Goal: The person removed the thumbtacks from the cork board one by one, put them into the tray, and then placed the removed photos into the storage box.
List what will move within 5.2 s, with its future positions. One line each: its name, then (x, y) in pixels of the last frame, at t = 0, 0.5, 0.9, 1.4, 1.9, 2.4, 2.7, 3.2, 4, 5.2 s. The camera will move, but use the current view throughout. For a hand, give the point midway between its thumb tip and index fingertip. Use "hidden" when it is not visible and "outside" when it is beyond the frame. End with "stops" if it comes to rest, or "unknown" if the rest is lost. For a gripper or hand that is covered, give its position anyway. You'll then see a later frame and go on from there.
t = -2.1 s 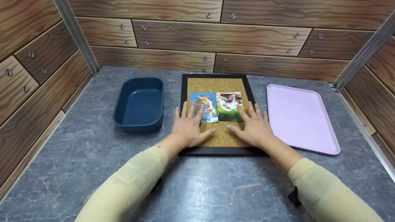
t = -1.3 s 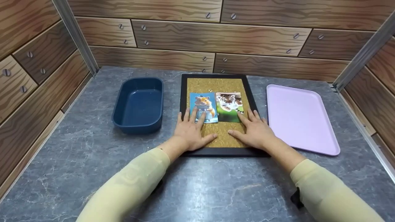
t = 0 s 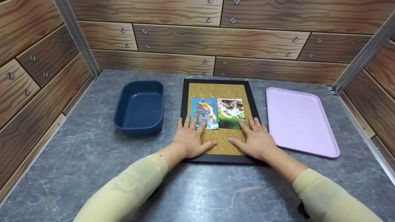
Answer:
black-framed cork board: (220, 118) (220, 121) (221, 124) (221, 128) (221, 131) (222, 134) stops
left hand: (217, 132) (217, 135) (217, 138) (217, 143) (217, 147) (218, 150) unknown
right hand: (239, 130) (240, 134) (240, 137) (241, 141) unknown

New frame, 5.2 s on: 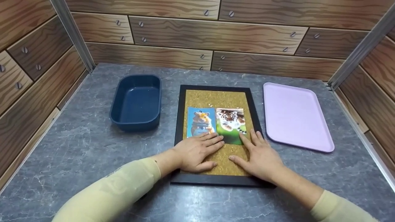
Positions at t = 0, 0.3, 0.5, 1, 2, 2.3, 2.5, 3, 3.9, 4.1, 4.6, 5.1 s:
right hand: (240, 145) (241, 145) (243, 144) (247, 127) (244, 98) (238, 100) (234, 103) (232, 107) (230, 112) stops

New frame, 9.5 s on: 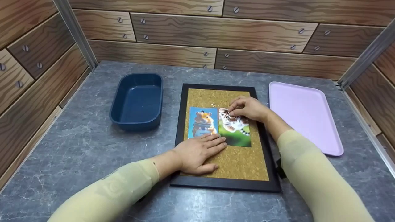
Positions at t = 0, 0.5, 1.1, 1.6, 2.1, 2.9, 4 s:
small metal thumbtack: (230, 112) (230, 112) (230, 111) (230, 110) (230, 106) (242, 100) (261, 99)
right hand: (234, 116) (235, 116) (234, 115) (234, 112) (236, 109) (246, 105) (265, 103)

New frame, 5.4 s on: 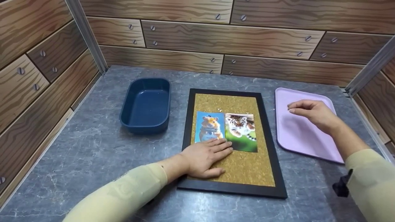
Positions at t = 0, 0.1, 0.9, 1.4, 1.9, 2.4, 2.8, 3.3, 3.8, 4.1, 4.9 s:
small metal thumbtack: (288, 109) (290, 109) (294, 115) (295, 117) (294, 119) (292, 121) (291, 122) stops
right hand: (291, 112) (292, 113) (297, 117) (298, 120) (297, 122) (294, 123) (294, 125) (293, 125) (293, 123) (293, 122) (294, 114)

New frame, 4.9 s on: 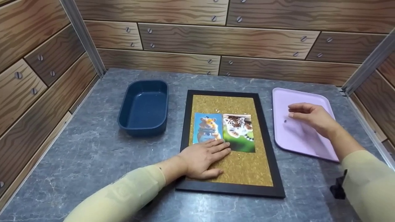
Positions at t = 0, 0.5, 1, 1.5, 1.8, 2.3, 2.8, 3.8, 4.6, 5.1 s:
right hand: (291, 114) (283, 111) (274, 110) (264, 109) (258, 110) (253, 112) (252, 115) (249, 120) stops

